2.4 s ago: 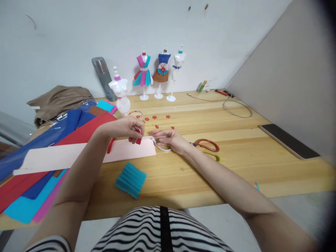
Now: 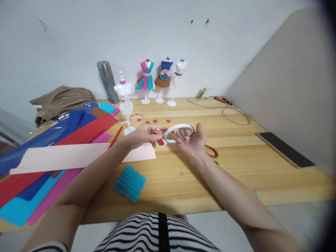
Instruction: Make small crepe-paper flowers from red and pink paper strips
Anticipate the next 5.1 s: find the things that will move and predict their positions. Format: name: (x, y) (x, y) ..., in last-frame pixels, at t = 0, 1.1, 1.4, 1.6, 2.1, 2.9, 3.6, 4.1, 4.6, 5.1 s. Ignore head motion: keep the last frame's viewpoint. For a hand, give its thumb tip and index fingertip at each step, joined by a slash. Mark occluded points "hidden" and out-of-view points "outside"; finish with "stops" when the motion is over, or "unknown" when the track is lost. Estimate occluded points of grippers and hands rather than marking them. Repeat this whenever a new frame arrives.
red and pink pleated paper flower: (159, 139) (160, 136) (160, 138) (160, 138) (160, 136) (154, 131) (162, 139) (157, 126) (160, 125) (159, 121)
white tape roll: (179, 133) (172, 126) (173, 128) (172, 127) (169, 127) (163, 125) (174, 131) (193, 126) (198, 131) (198, 131)
scissors with red and yellow handles: (209, 153) (202, 159) (190, 156) (187, 154) (181, 155) (183, 159) (185, 163) stops
left hand: (163, 139)/(159, 141) (163, 136)/(159, 135) (163, 137)/(160, 137) (162, 137)/(159, 137) (162, 138)/(160, 136) (158, 129)/(154, 131) (165, 138)/(162, 139) (158, 124)/(153, 124) (164, 123)/(158, 123) (162, 120)/(156, 121)
right hand: (198, 121)/(189, 137) (195, 166)/(189, 155) (183, 159)/(175, 155) (179, 155)/(171, 153) (171, 155)/(169, 153) unknown

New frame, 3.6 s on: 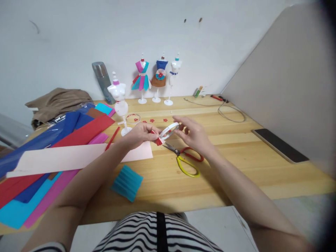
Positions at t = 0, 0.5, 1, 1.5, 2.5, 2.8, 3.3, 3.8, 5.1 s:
red and pink pleated paper flower: (158, 139) (152, 125) (154, 124) (152, 120) (154, 123) (153, 125) (152, 124) (152, 120) (141, 141)
white tape roll: (170, 130) (189, 124) (196, 129) stops
left hand: (159, 138)/(157, 139) (152, 124)/(148, 124) (157, 123)/(152, 123) (155, 120)/(150, 120) (156, 127)/(153, 124) (156, 131)/(151, 126) (155, 128)/(151, 122) (154, 120)/(152, 126) (142, 145)/(140, 141)
right hand: (175, 130)/(173, 119) (195, 122)/(195, 123) (155, 136)/(156, 123) (154, 122)/(151, 123) (155, 125)/(157, 116) (154, 126)/(155, 120) (154, 126)/(156, 127) (159, 122)/(155, 125) (144, 142)/(147, 144)

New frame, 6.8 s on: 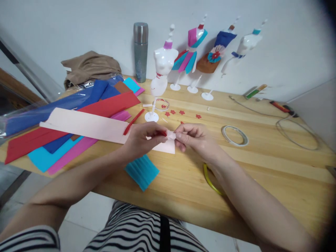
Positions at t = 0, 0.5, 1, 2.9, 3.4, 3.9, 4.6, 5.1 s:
red and pink pleated paper flower: (168, 134) (167, 133) (167, 134) (184, 163) (184, 163) (184, 163) (165, 153) (158, 150)
long pale pink paper strip: (105, 129) (105, 129) (105, 129) (113, 134) (112, 135) (121, 131) (115, 132) (115, 132)
left hand: (166, 137)/(166, 135) (171, 138)/(163, 137) (170, 138)/(163, 137) (118, 124)/(121, 124) (118, 122)/(123, 125) (132, 118)/(133, 121) (169, 149)/(167, 145) (169, 146)/(164, 143)
right hand: (172, 135)/(177, 142) (169, 136)/(173, 135) (170, 134)/(175, 136) unknown

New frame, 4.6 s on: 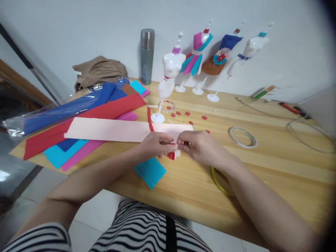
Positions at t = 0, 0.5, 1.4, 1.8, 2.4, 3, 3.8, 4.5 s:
red and pink pleated paper flower: (173, 152) (167, 149) (169, 142) (167, 137) stops
left hand: (176, 148)/(174, 145) (176, 145)/(170, 143) (173, 139)/(169, 131) (169, 135)/(166, 128) (170, 135)/(166, 128) (170, 136)/(167, 130) (173, 140)/(173, 136) (173, 138)/(171, 134)
right hand: (181, 144)/(180, 148) (173, 144)/(174, 147) (173, 138)/(176, 142) (177, 136)/(177, 138) (173, 140)/(175, 137) (172, 141)/(174, 141) (175, 138)/(179, 143) (172, 144)/(169, 145)

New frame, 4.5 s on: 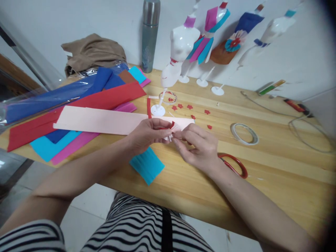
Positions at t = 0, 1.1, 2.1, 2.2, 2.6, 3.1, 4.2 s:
red and pink pleated paper flower: (170, 133) (170, 140) (171, 136) (171, 131) (173, 126) (172, 131) (173, 148)
left hand: (176, 133)/(173, 129) (177, 144)/(172, 145) (179, 135)/(174, 138) (179, 143)/(174, 140) (177, 131)/(170, 135) (178, 132)/(164, 139) (173, 153)/(162, 152)
right hand: (174, 139)/(172, 141) (179, 138)/(179, 136) (179, 134)/(183, 142) (181, 132)/(185, 140) (178, 132)/(180, 141) (174, 141)/(175, 147) (181, 146)/(184, 150)

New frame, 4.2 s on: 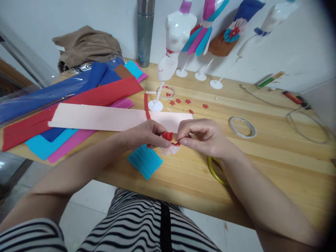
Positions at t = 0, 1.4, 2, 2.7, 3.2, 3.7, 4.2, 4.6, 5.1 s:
red and pink pleated paper flower: (170, 143) (170, 150) (169, 147) (169, 149) (171, 131) (171, 130) (169, 132) (167, 127) (168, 129)
left hand: (170, 148)/(160, 147) (171, 155)/(165, 156) (169, 152)/(164, 152) (170, 156)/(166, 155) (173, 137)/(166, 139) (175, 136)/(167, 138) (172, 137)/(164, 140) (169, 129)/(165, 132) (170, 131)/(164, 135)
right hand: (178, 140)/(181, 145) (177, 143)/(176, 142) (178, 147)/(177, 151) (177, 143)/(183, 148) (173, 137)/(181, 139) (172, 134)/(181, 139) (172, 136)/(180, 143) (171, 133)/(177, 140) (169, 131)/(177, 138)

